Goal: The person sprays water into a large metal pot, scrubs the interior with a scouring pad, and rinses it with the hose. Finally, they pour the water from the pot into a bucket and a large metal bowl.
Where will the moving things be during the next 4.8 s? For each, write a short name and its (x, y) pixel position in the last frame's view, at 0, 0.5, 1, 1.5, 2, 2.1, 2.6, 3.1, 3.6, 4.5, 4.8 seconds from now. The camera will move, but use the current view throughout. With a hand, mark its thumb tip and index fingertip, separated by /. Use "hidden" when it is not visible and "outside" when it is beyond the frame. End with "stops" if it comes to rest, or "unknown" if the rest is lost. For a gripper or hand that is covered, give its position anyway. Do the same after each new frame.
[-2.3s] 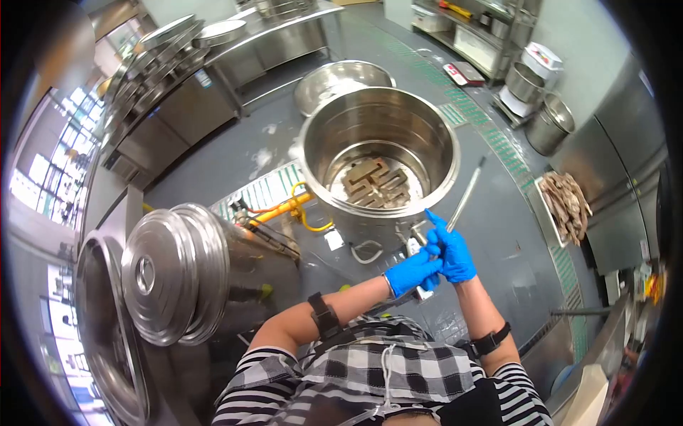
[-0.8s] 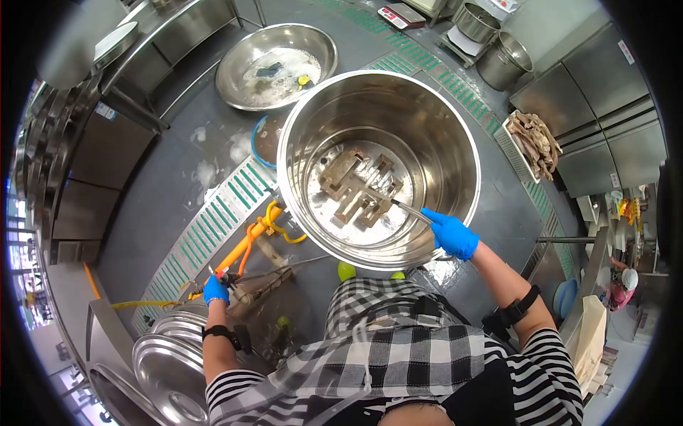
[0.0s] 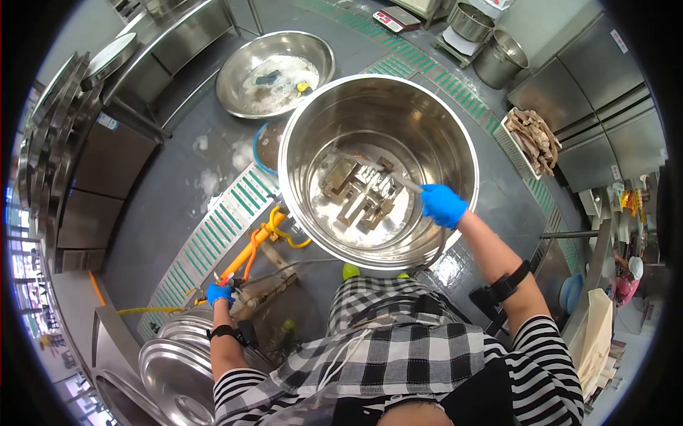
water hose with metal nozzle: (411, 185) (411, 109) (391, 172) (469, 189) (385, 177) (386, 181) (377, 222) (385, 229) (378, 228) (346, 230) (368, 197)
left hand: (231, 285)/(220, 287) (231, 284)/(221, 287) (232, 280)/(220, 286) (233, 285)/(222, 287) (237, 280)/(228, 281) (272, 257)/(270, 255) (387, 223)/(392, 233) (393, 235)/(406, 247) (380, 236)/(380, 246) (333, 235)/(324, 236) (357, 214)/(348, 215)
right hand: (424, 209)/(421, 204) (423, 133)/(425, 133) (410, 184)/(407, 181) (475, 206)/(480, 205) (399, 182)/(401, 187) (396, 188)/(396, 191) (367, 214)/(367, 218) (384, 221)/(385, 220) (486, 188)/(488, 174) (446, 216)/(437, 218) (443, 216)/(434, 218)

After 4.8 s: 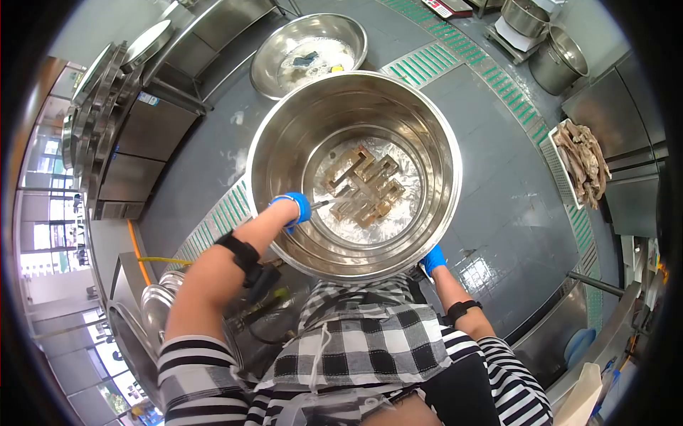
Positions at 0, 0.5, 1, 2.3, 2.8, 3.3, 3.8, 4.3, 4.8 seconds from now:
water hose with metal nozzle: (317, 206) (306, 202) (288, 179) (294, 174) (293, 174) (302, 204) (319, 199) (332, 197) (332, 194)
left hand: (298, 221)/(295, 219) (300, 214)/(298, 215) (309, 180)/(308, 180) (318, 181)/(318, 177) (318, 181)/(319, 176) (326, 203)/(325, 198) (317, 210)/(315, 215) (335, 208)/(333, 211) (340, 216)/(339, 209)

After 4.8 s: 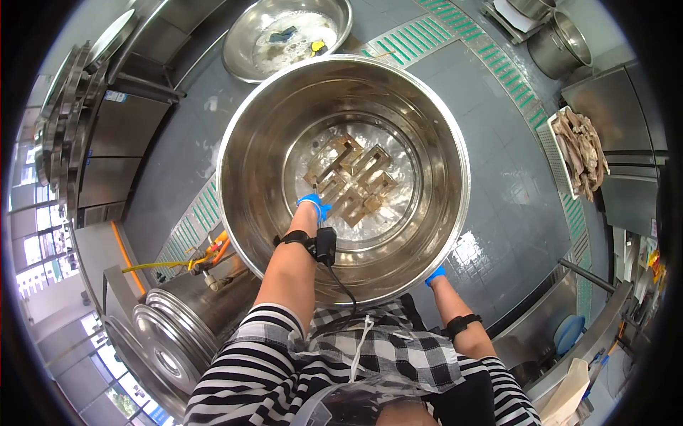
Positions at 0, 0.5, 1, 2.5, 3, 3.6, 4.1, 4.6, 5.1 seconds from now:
large stainless steel pot: (344, 181) (344, 181) (344, 181) (346, 174) (325, 158) (305, 143) (296, 137) stops
water hose with metal nozzle: (317, 193) (322, 195) (332, 178) (162, 249) (183, 241) (193, 235) (184, 239) (185, 232) (181, 229)
left hand: (327, 218)/(325, 209) (333, 212)/(328, 207) (339, 209)/(339, 201) (164, 267)/(166, 261) (183, 258)/(186, 256) (194, 251)/(193, 256) (185, 247)/(186, 257) (186, 253)/(187, 250) (186, 252)/(184, 247)

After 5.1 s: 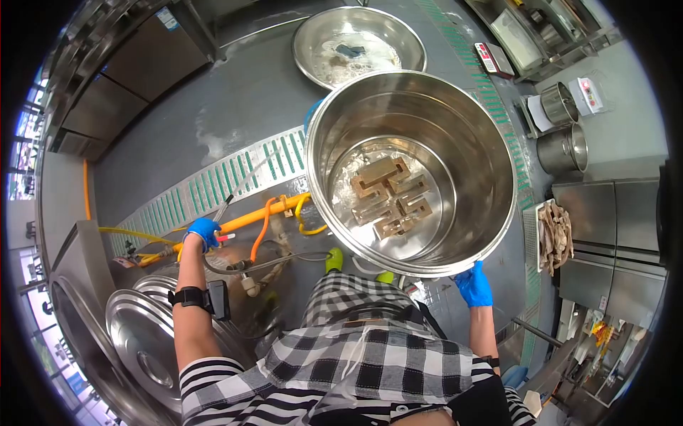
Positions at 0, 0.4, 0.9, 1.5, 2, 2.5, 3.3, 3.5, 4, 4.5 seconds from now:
water hose with metal nozzle: (221, 211) (220, 209) (216, 207) (211, 161) (220, 144) (225, 137) (226, 133) (222, 133) (226, 133) (229, 132)
left hand: (220, 240)/(217, 233) (215, 243)/(216, 231) (213, 226)/(210, 226) (205, 180)/(206, 180) (213, 160)/(219, 161) (218, 153)/(222, 153) (215, 162)/(216, 156) (215, 150)/(219, 152) stops

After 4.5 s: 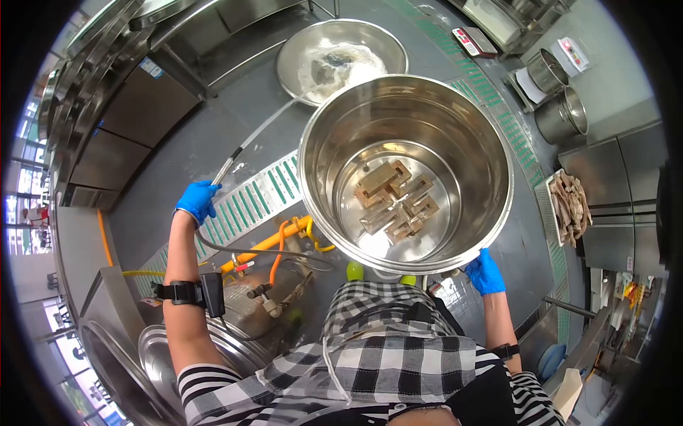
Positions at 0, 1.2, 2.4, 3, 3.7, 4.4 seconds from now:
water hose with metal nozzle: (224, 169) (223, 169) (211, 184) (181, 216) (198, 245) (250, 247)
left hand: (216, 187)/(221, 186) (214, 186)/(218, 187) (206, 201)/(210, 203) (189, 225)/(195, 229) (205, 240)/(209, 238) (255, 248)/(260, 246)

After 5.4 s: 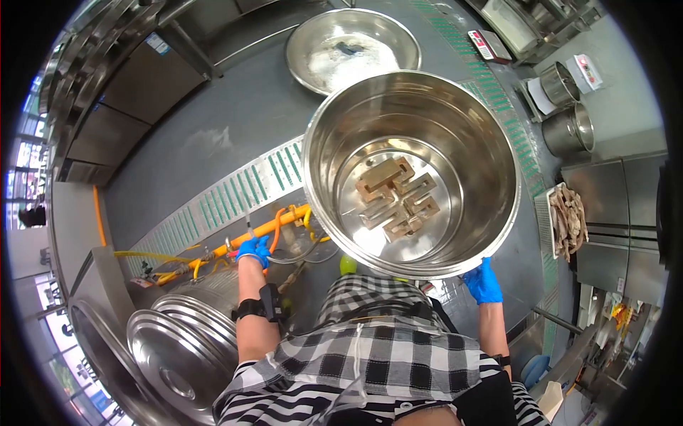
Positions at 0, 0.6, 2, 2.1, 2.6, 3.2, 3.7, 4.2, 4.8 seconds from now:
water hose with metal nozzle: (251, 230) (257, 211) (247, 187) (246, 186) (246, 184) (246, 182) (245, 179) (200, 182) (386, 189)
left hand: (252, 235)/(263, 236) (260, 227)/(258, 230) (239, 199)/(239, 208) (239, 199)/(239, 208) (241, 196)/(238, 207) (240, 193)/(237, 206) (237, 193)/(232, 203) (170, 207)/(182, 190) (359, 196)/(360, 189)

